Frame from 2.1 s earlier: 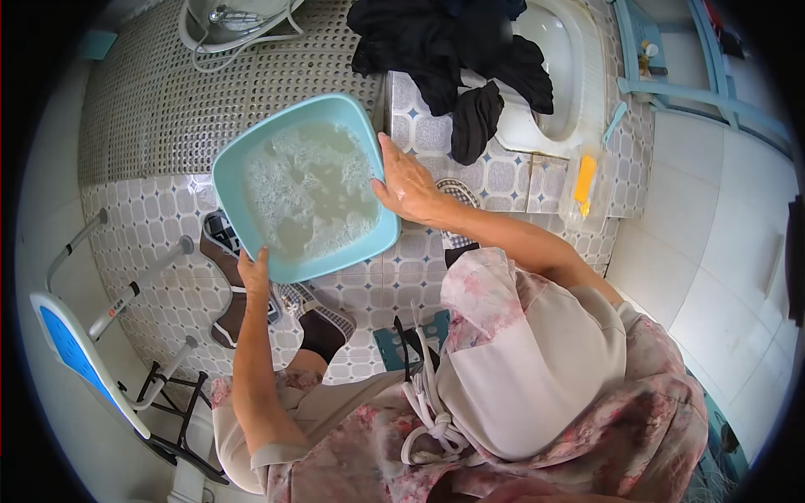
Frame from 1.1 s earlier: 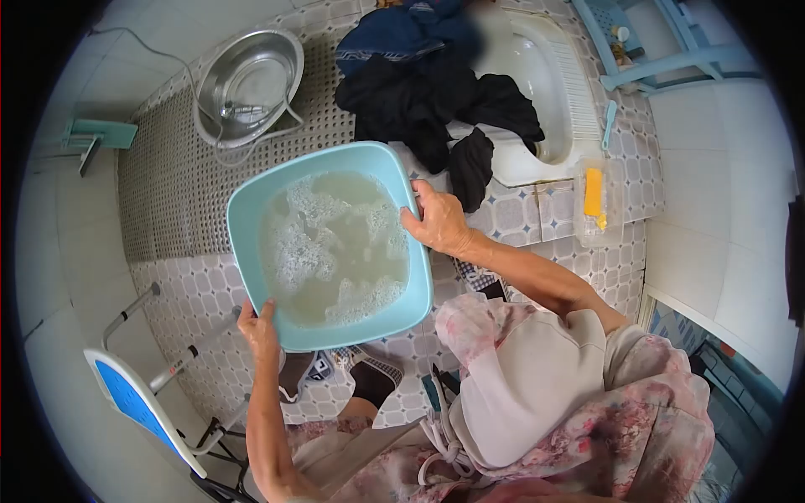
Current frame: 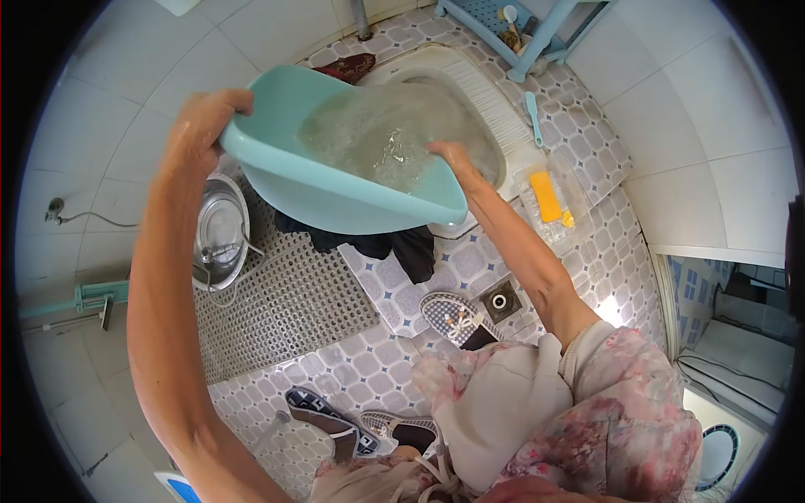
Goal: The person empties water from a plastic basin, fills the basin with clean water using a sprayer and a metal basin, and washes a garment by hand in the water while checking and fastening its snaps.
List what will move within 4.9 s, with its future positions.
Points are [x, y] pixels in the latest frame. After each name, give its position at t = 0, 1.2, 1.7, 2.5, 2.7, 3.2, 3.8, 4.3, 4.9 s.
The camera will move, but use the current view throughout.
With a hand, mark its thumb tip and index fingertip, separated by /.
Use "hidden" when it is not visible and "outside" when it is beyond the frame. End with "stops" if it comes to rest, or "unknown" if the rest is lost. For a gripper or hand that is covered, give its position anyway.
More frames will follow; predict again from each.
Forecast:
teal plastic basin: [342, 151] [303, 150] [245, 290] [261, 385] [261, 381] [251, 365] [242, 364] [238, 369] [241, 372]
chrome hand sprayer with hose: [216, 253] [216, 253] [216, 253] [216, 253] [216, 253] [216, 253] [201, 229] [196, 351] [188, 364]
left hand: [250, 103]/[249, 106] [220, 259]/[249, 236] [263, 358]/[277, 350] [309, 420]/[307, 407] [309, 417]/[309, 405] [294, 405]/[293, 395] [275, 401]/[280, 391] [252, 391]/[262, 384] [268, 387]/[274, 379]
right hand: [426, 148]/[420, 157] [405, 131]/[403, 124] [305, 213]/[311, 196] [251, 283]/[262, 279] [220, 266]/[227, 256] [222, 251]/[224, 240] [216, 230]/[213, 216] [202, 353]/[217, 347] [191, 368]/[206, 368]

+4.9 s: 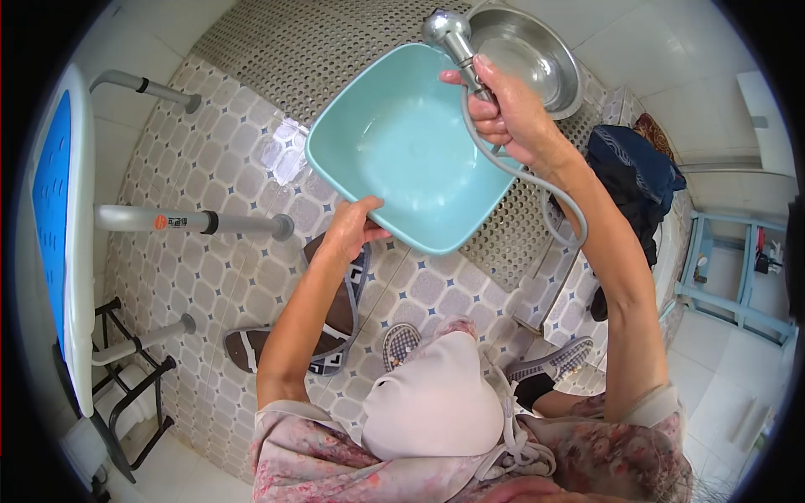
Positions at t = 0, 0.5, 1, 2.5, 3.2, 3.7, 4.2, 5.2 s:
teal plastic basin: [415, 148] [407, 146] [374, 111] [430, 183] [448, 184] stops
chrome hand sprayer with hose: [459, 48] [457, 66] [486, 98] [581, 83] [566, 93] [569, 93] [530, 71] [428, 163]
left hand: [379, 198]/[384, 199] [373, 196]/[378, 196] [338, 179]/[340, 173] [360, 222]/[361, 216] [363, 187]/[331, 160] [529, 167]/[525, 140] [515, 77]/[509, 62] [434, 141]/[407, 144]
right hand: [480, 59]/[445, 84] [482, 75]/[438, 102] [504, 108]/[464, 133] [578, 84]/[564, 99] [562, 118]/[569, 112] [546, 86]/[538, 85] [526, 69]/[518, 68] [547, 128]/[549, 124]

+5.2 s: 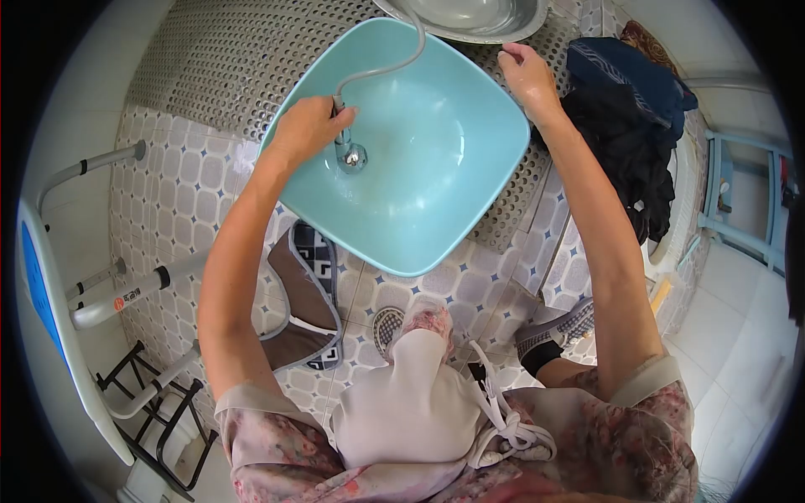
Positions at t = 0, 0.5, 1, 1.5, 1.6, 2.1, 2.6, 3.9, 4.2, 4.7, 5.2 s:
chrome hand sprayer with hose: [346, 142] [356, 168] [382, 178] [389, 184] [387, 184] [383, 181] [377, 184] [378, 202] [400, 202] [407, 175] [407, 175]
round metal basin: [465, 13] [465, 13] [465, 13] [465, 13] [465, 13] [465, 13] [465, 13] [465, 13] [465, 13] [465, 13] outside
left hand: [355, 111]/[330, 122] [340, 134]/[316, 149] [359, 157]/[350, 153] [370, 163]/[371, 152] [368, 172]/[370, 159] [361, 195]/[372, 170] [350, 183]/[363, 170] [351, 198]/[357, 174] [342, 197]/[352, 178] [408, 59]/[405, 49] outside
right hand: [501, 54]/[506, 48] [488, 76]/[487, 59] [641, 353]/[635, 347] [574, 397]/[571, 395] [575, 394]/[572, 392] [577, 391]/[574, 390] [579, 391]/[577, 390] [460, 40]/[465, 18] [450, 85]/[454, 68] [495, 41]/[495, 34] [514, 14]/[511, 19]

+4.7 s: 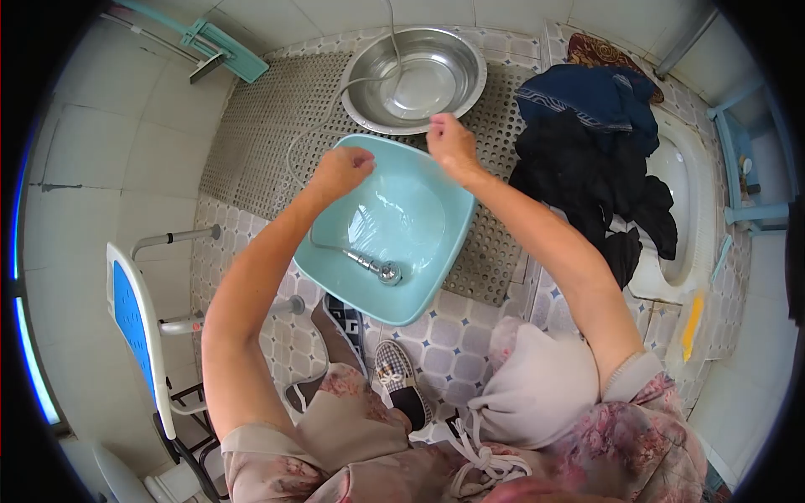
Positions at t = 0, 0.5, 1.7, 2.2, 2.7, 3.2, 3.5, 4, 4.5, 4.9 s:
round metal basin: [414, 80] [414, 82] [463, 95] [447, 98] [422, 91] [378, 103] [451, 64] [439, 72] [439, 83] [439, 83]
left hand: [368, 166]/[370, 157] [356, 105]/[351, 102] [380, 97]/[384, 90] [376, 132]/[373, 123] [379, 141]/[373, 130] [375, 147]/[377, 139] [362, 149]/[365, 131] [374, 175]/[380, 168] [385, 209]/[389, 200] [364, 253]/[376, 225]
right hand: [432, 127]/[435, 119] [460, 88]/[465, 92] [538, 98]/[534, 86] [516, 92]/[512, 75] [488, 70]/[488, 45] [456, 88]/[414, 35] [527, 42]/[531, 36] [476, 91]/[484, 89] [485, 126]/[488, 105] [565, 176]/[568, 142]

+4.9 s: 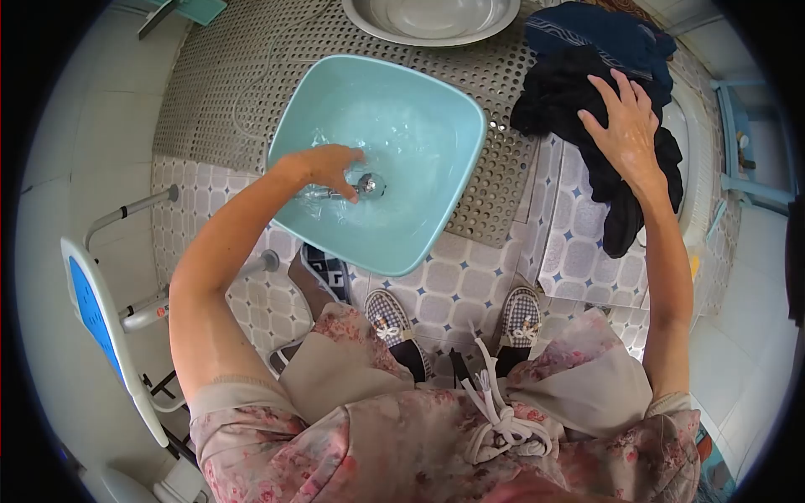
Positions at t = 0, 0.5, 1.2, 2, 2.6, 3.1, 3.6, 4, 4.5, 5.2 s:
chrome hand sprayer with hose: [356, 189] [358, 188] [370, 155] [401, 53] [452, 23] [459, 24] [447, 27] stops
large black garment: [581, 111] [581, 111] [581, 111] [581, 111] [581, 111] [581, 111] [591, 117] [618, 115] [586, 56] outside
left hand: [347, 193]/[359, 160] [338, 203]/[342, 186] [358, 181]/[351, 169] [371, 67]/[376, 50] [445, 25]/[438, 20] [464, 24]/[446, 10] [543, 80]/[547, 37] [618, 168]/[646, 84] [635, 21]/outside unknown
right hand: [590, 112]/[597, 78] [574, 121]/[574, 94] [585, 135]/[584, 86] [581, 140]/[584, 84] [588, 142]/[595, 84] [602, 149]/[614, 90] [617, 135]/[629, 108] [659, 111]/[669, 99] [651, 141]/[679, 103] unknown

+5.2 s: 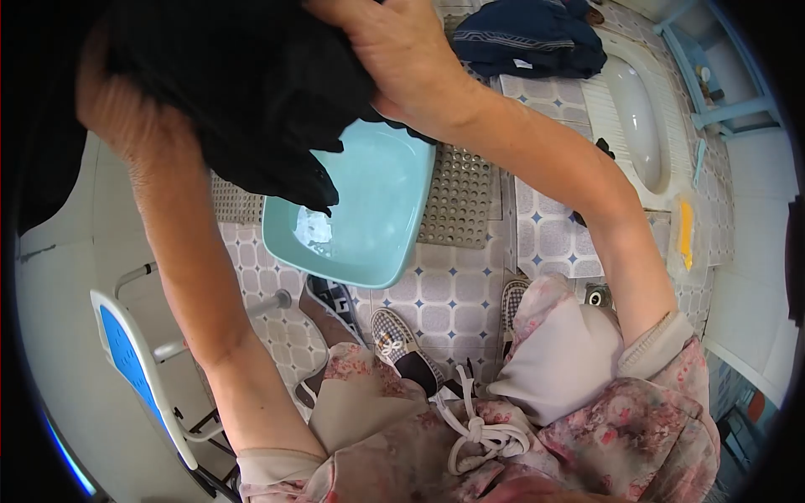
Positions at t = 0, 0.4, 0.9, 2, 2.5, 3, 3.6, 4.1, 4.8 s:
large black garment: [239, 82] [75, 280] [228, 170] [376, 202] [366, 212] [355, 222] [356, 195] [367, 220] [364, 202]

